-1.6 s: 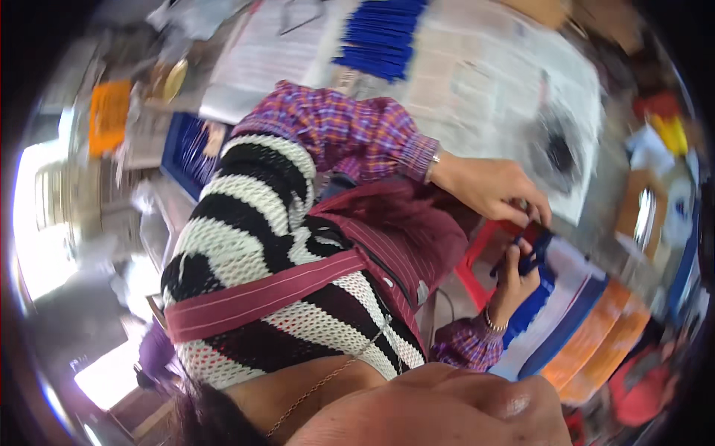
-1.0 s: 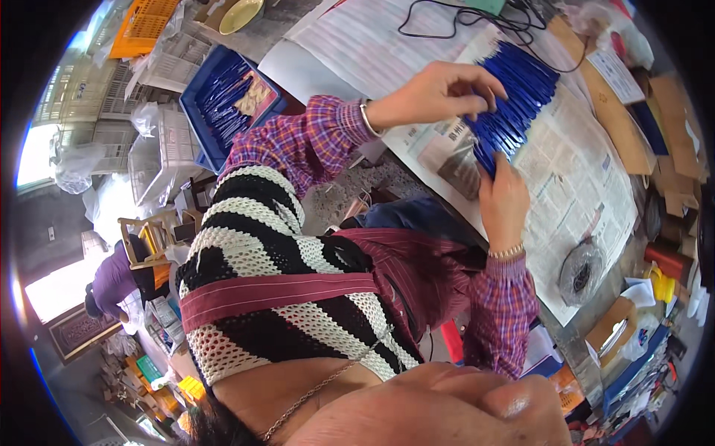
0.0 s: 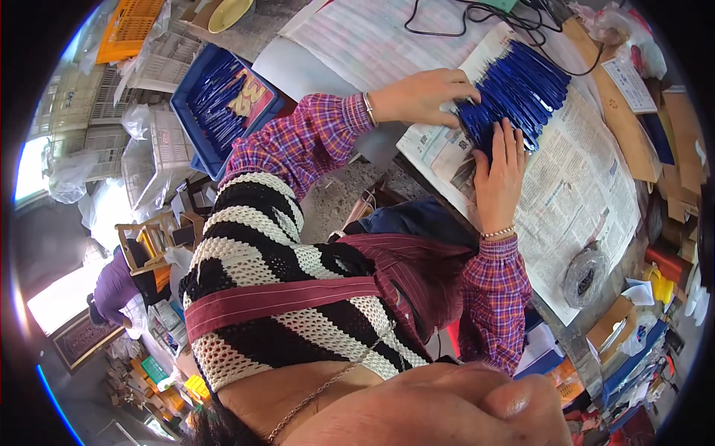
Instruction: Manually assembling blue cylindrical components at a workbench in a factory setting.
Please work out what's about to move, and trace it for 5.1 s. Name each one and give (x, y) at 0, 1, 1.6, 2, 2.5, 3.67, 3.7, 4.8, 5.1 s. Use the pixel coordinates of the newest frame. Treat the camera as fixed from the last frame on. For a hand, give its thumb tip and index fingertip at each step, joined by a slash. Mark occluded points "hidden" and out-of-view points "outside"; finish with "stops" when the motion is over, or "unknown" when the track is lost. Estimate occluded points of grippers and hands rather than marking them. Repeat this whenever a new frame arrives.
bunch of blue pen barrels: (477, 126) (512, 138) hidden hidden hidden hidden hidden hidden hidden
bunch of blue pen barrels: hidden hidden hidden hidden (555, 332) (540, 314) stops
left hand: (456, 122)/(478, 100) (502, 112)/(516, 112) (602, 229)/(610, 237) (598, 225)/(602, 228) (602, 234)/(605, 231) (555, 286)/(562, 292) (556, 289)/(562, 295) (549, 301)/(553, 307) (546, 302)/(554, 307)
right hand: (480, 151)/(497, 125) (561, 253)/(569, 243) (540, 306)/(546, 303) (538, 306)/(542, 306) (547, 330)/(554, 327) (530, 314)/(543, 309) stops

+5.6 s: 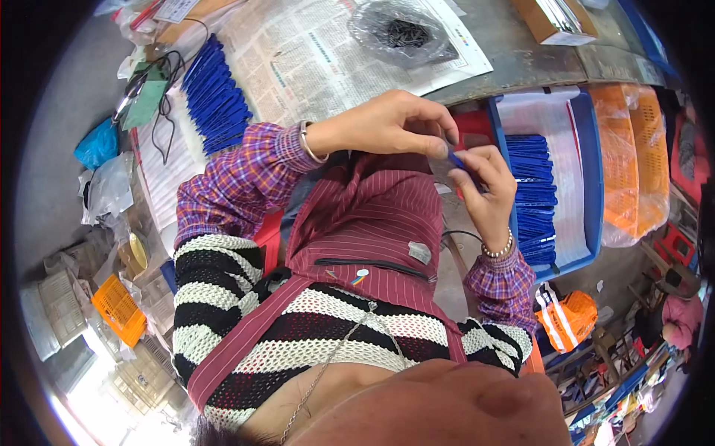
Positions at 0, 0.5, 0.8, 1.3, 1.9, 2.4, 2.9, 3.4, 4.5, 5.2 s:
bunch of blue pen barrels: (459, 164) (529, 148) (525, 141) (525, 142) (508, 165) (484, 169) (476, 168) (464, 171) (536, 142) (524, 146)
left hand: (440, 156)/(452, 143) (401, 45)/(411, 34) (399, 39)/(406, 33) (394, 35)/(398, 33) (404, 57)/(425, 57) (441, 136)/(449, 131) (442, 150)/(458, 148) (433, 153)/(445, 147) (390, 38)/(400, 30) (398, 34)/(401, 29)
right hand: (453, 173)/(459, 158) (524, 146)/(525, 136) (521, 143)/(522, 132) (520, 144)/(519, 136) (484, 162)/(486, 153) (461, 172)/(464, 161) (455, 174)/(458, 163) (451, 172)/(455, 161) (523, 135)/(527, 133) (523, 150)/(519, 136)

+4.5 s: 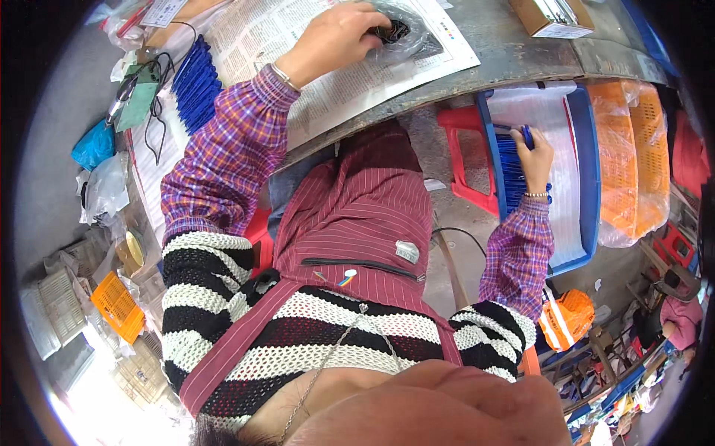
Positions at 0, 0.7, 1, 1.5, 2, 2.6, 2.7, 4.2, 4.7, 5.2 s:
bunch of blue pen barrels: (527, 138) (515, 142) (530, 149) (479, 175) (462, 179) (452, 182) (451, 182) (449, 180) (450, 180) (353, 180)
left hand: (373, 36)/(383, 26) (381, 31)/(385, 25) (386, 28)/(390, 23) (415, 108)/(426, 100) (423, 157)/(437, 154) (420, 161)/(434, 152) (419, 162)/(435, 154) (419, 144)/(420, 133) (413, 151)/(415, 143) (277, 161)/(282, 152)
right hand: (514, 131)/(518, 129) (514, 146)/(510, 132) (520, 144)/(520, 138) (455, 173)/(463, 164) (449, 178)/(456, 167) (441, 180)/(446, 168) (441, 180)/(446, 167) (445, 183)/(445, 166) (435, 184)/(439, 172) (345, 187)/(347, 185)

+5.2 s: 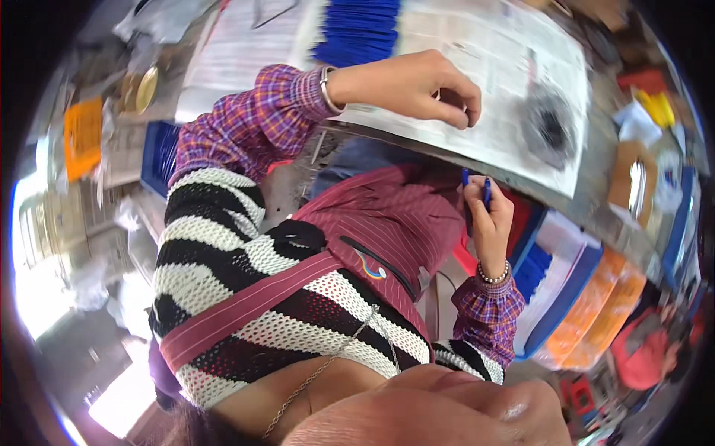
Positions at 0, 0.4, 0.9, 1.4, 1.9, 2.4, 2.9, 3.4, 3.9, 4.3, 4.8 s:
bunch of blue pen barrels: (480, 190) (382, 108) (354, 95) (359, 98) (375, 95) (388, 88) (382, 87) (377, 88) (388, 92) (390, 90) hidden
left hand: (467, 127)/(472, 123) (334, 59)/(344, 55) (335, 72)/(342, 66) (347, 74)/(353, 64) (348, 95)/(356, 77) (357, 85)/(362, 68) (364, 57)/(371, 50) (352, 57)/(359, 49) (355, 91)/(364, 78) (360, 83)/(371, 69) (450, 87)/(466, 84)
right hand: (472, 190)/(468, 188) (382, 117)/(389, 110) (359, 104)/(361, 90) (390, 110)/(378, 86) (407, 111)/(403, 75) (416, 108)/(421, 69) (422, 106)/(425, 66) (414, 107)/(417, 64) (429, 115)/(427, 85) (426, 108)/(425, 89) (524, 178)/(525, 161)

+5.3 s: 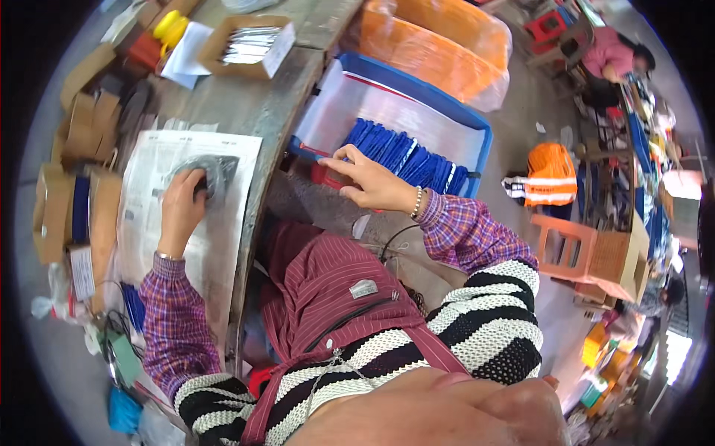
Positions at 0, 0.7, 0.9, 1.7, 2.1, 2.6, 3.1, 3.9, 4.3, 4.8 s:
bunch of blue pen barrels: hidden hidden hidden hidden hidden hidden hidden (322, 199) (312, 228) (308, 235)
left hand: (199, 190)/(203, 174) (194, 187)/(195, 178) (194, 188)/(196, 178) (194, 192)/(196, 184) (194, 207)/(194, 198) (201, 195)/(201, 186) (195, 189)/(194, 185) (223, 225)/(225, 214) (274, 241)/(279, 232) (277, 245)/(280, 233)
right hand: (345, 193)/(322, 165) (358, 187)/(356, 145) (360, 191)/(357, 152) (370, 165)/(365, 167) (380, 159)/(376, 161) (365, 161)/(350, 151) (350, 155)/(347, 154) (320, 209)/(318, 199) (313, 236)/(310, 225) (310, 240)/(306, 230)

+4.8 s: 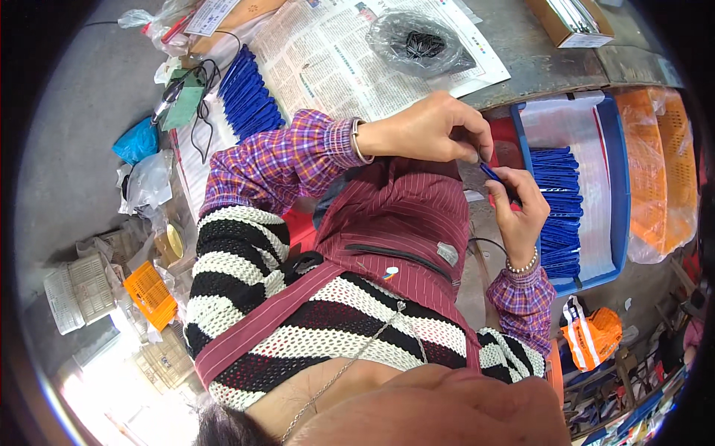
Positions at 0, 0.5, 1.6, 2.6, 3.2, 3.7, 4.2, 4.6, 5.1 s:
bunch of blue pen barrels: (495, 177) (495, 178) (553, 161) (544, 152) (569, 163) (548, 174) (509, 164) (433, 171) (391, 184)
left hand: (472, 159)/(485, 155) (475, 162)/(486, 159) (416, 44)/(430, 32) (419, 49)/(425, 43) (414, 40)/(428, 36) (432, 36)/(441, 33) (419, 48)/(436, 40) (355, 132)/(372, 126) (352, 178)/(358, 172)
right hand: (490, 182)/(498, 173) (492, 180)/(497, 171) (545, 161)/(549, 147) (543, 158)/(544, 146) (557, 157)/(558, 150) (530, 171)/(538, 159) (494, 164)/(500, 152) (420, 176)/(423, 159) (384, 185)/(377, 170)

